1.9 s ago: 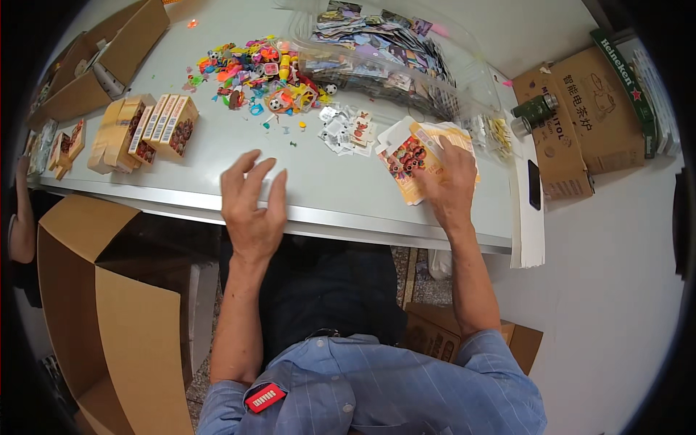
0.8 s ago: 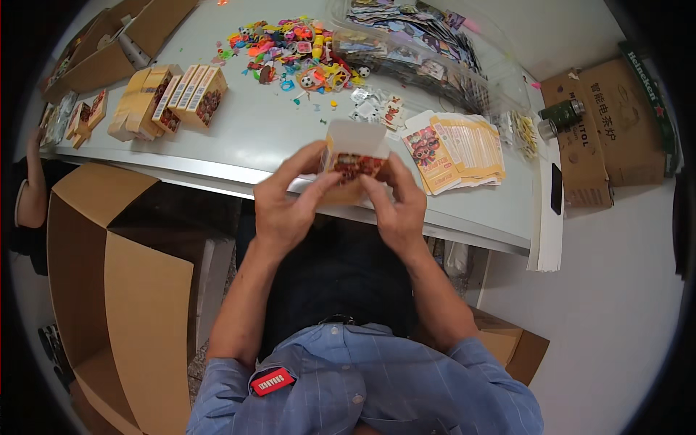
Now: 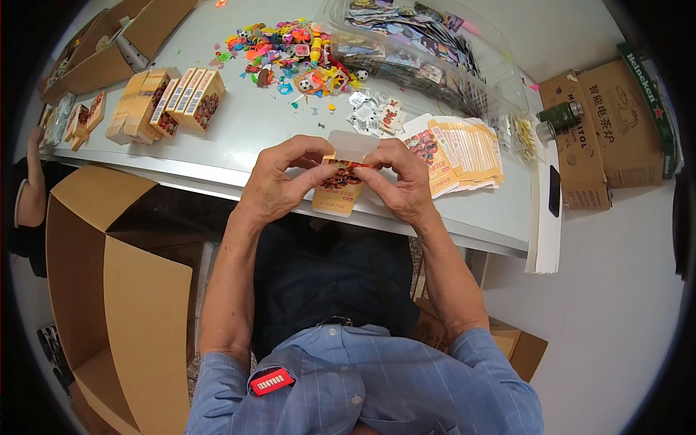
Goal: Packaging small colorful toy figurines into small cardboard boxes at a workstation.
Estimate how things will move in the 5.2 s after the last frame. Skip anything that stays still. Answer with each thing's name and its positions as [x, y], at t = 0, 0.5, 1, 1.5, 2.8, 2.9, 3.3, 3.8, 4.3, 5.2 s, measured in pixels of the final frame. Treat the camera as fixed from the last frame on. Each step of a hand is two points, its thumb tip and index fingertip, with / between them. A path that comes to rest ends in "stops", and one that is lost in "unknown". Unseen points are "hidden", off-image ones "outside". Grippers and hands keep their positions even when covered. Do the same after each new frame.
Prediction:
small orange printed carton: [341, 177] [341, 180] [341, 180] [339, 184] [347, 188] [347, 187] [343, 193] [364, 191] [337, 160] [334, 162]
left hand: [330, 173]/[330, 150] [333, 169]/[338, 148] [333, 158]/[338, 146] [328, 173]/[337, 159] [334, 200]/[336, 169] [333, 201]/[335, 170] [332, 199]/[333, 171] [325, 200]/[338, 182] [314, 183]/[300, 130] [313, 181]/[315, 142]
right hand: [361, 175]/[363, 161] [362, 178]/[363, 154] [360, 168]/[353, 155] [358, 181]/[353, 165] [370, 174]/[364, 164] [368, 174]/[362, 164] [365, 174]/[360, 163] [408, 162]/[399, 137] [344, 189]/[347, 147] [337, 186]/[331, 161]

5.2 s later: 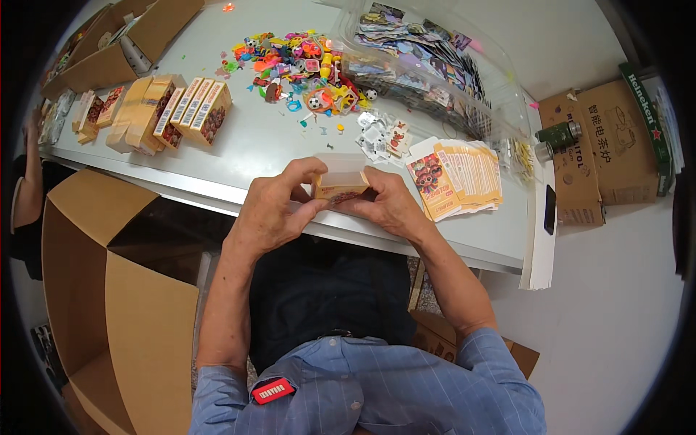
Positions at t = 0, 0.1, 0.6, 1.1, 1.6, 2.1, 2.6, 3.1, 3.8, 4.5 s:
small orange printed carton: [341, 185] [342, 182] [333, 180] [334, 182] [332, 180] [336, 178] [339, 186] [339, 193] [333, 179] [328, 168]
illustrated character card: hidden hidden hidden [414, 54] [456, 56] [375, 134] [357, 163] [357, 171] [337, 160] [329, 149]
left hand: [321, 203]/[324, 165] [321, 202]/[318, 169] [318, 200]/[308, 162] [319, 199]/[307, 158] [318, 192]/[305, 153] [316, 190]/[310, 152] [319, 193]/[319, 156] [317, 195]/[321, 160] [312, 188]/[308, 152] [310, 181]/[302, 144]
right hand: [343, 208]/[338, 182] [341, 208]/[336, 182] [433, 45]/[433, 45] [419, 57]/[422, 59] [462, 44]/[464, 57] [392, 116]/[402, 107] [352, 153]/[366, 136] [341, 160]/[354, 142] [373, 186]/[360, 162] [408, 147]/[413, 127]

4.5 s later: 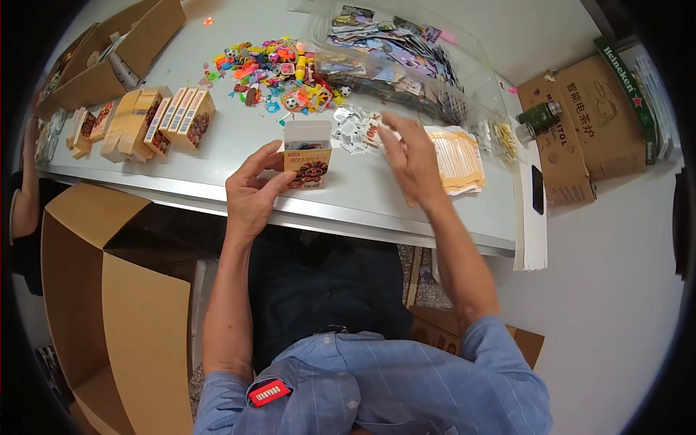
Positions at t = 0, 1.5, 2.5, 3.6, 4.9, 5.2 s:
small orange printed carton: [307, 162] [311, 165] [314, 169] [312, 164] [322, 181] [327, 189]
pale plastic ring toy: hidden hidden hidden [340, 94] [306, 131] [303, 135]
left hand: [291, 175]/[281, 141] [294, 178]/[285, 144] [296, 180]/[290, 145] [296, 176]/[285, 142] [300, 192]/[300, 156] [302, 200]/[305, 168]
right hand: [382, 136]/[386, 117] [328, 138]/[332, 131] [310, 101]/[311, 92] [352, 89]/[351, 83] [321, 110]/[320, 101] [307, 133]/[306, 122]

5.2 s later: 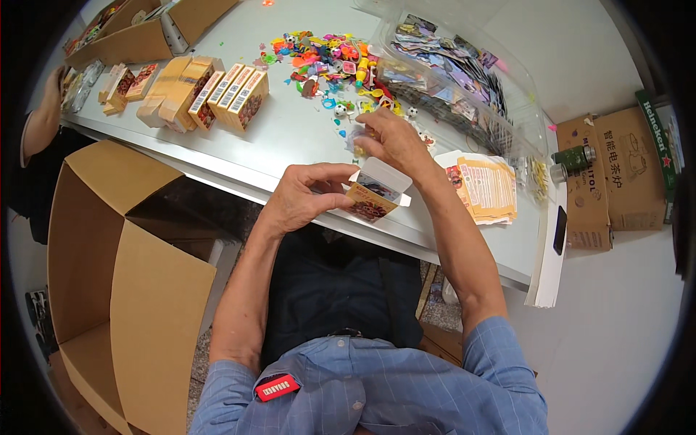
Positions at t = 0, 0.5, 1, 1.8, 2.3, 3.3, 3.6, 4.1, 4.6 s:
small orange printed carton: [374, 198] [367, 173] [362, 166] [365, 169] [366, 172] [363, 174] [365, 172] [357, 184] [362, 191]
pale plastic ring toy: [357, 137] [382, 110] [389, 116] [374, 158] [373, 161] hidden hidden hidden hidden
left hand: [347, 203]/[356, 172] [348, 186]/[347, 152] [345, 178]/[340, 144] [347, 181]/[341, 145] [344, 183]/[342, 148] [342, 148]/[348, 153] [352, 144]/[357, 137] [351, 162]/[355, 152] [356, 168]/[358, 162]
right hand: [361, 136]/[361, 125] [388, 105]/[387, 105] [417, 116]/[409, 112] [420, 143]/[405, 138] [410, 158]/[388, 152] [382, 161]/[375, 164] [384, 165]/[378, 149] [380, 176]/[377, 161] [384, 178]/[380, 165]

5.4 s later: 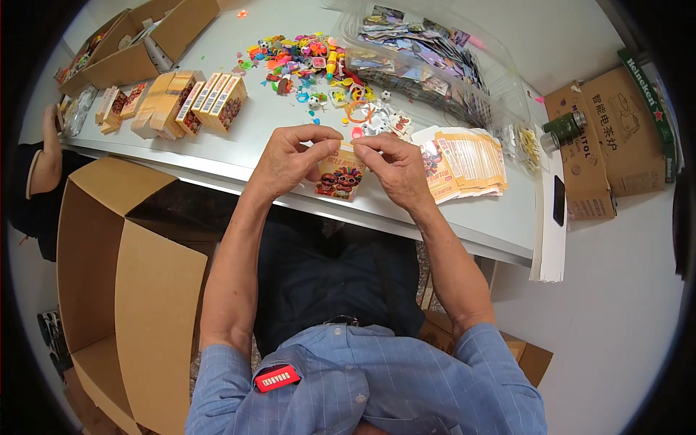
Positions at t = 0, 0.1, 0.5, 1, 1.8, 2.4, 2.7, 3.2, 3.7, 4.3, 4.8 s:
small orange printed carton: [340, 173] [341, 174] [341, 175] [339, 175] [253, 109] [239, 107] stops
small orange printed carton: [436, 169] [436, 169] [436, 169] [436, 169] [436, 169] [434, 164] [433, 156] [392, 207] [308, 272] [314, 264] [335, 255]
left hand: [336, 144]/[337, 142] [336, 145]/[339, 144] [336, 148]/[340, 146] [330, 156]/[337, 145] [256, 117]/[248, 112] [313, 161]/[304, 140] [346, 190]/[341, 173] [362, 267]/[347, 184] [307, 258]/[300, 245] [304, 272]/[290, 251] [322, 272]/[306, 231]
right hand: [359, 151]/[353, 144] [360, 152]/[354, 146] [360, 155]/[355, 149] [359, 171]/[354, 153] [346, 168]/[346, 153] [426, 173]/[457, 146] [422, 179]/[452, 147] [411, 205]/[410, 195] [314, 281]/[308, 278] [329, 261]/[324, 266] [349, 256]/[351, 220]

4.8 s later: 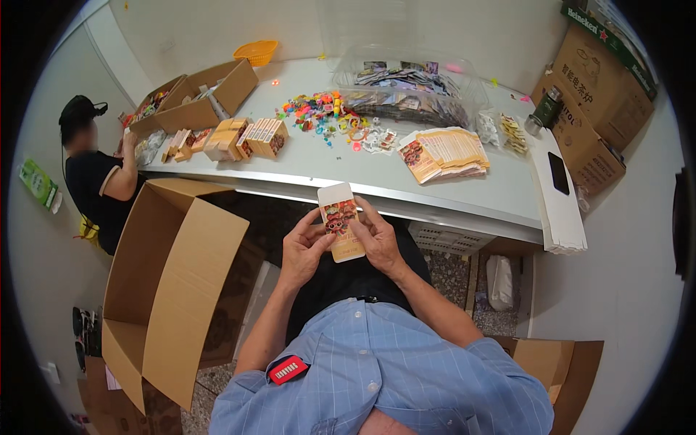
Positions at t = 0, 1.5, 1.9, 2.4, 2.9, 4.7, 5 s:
small orange printed carton: [341, 223] [340, 269] [343, 267] [346, 220] [329, 158] [334, 157] [337, 159]
left hand: [331, 234]/[320, 206] [330, 266]/[333, 257] [333, 266]/[338, 258] [334, 248]/[336, 238] [324, 175]/[316, 156] [331, 170]/[328, 160] [332, 172]/[330, 161]
right hand: [353, 224]/[354, 199] [352, 257]/[347, 251] [357, 260]/[352, 253] [364, 224]/[361, 211] [388, 96]/[385, 84] [413, 65]/[414, 65] [408, 65]/[406, 67]

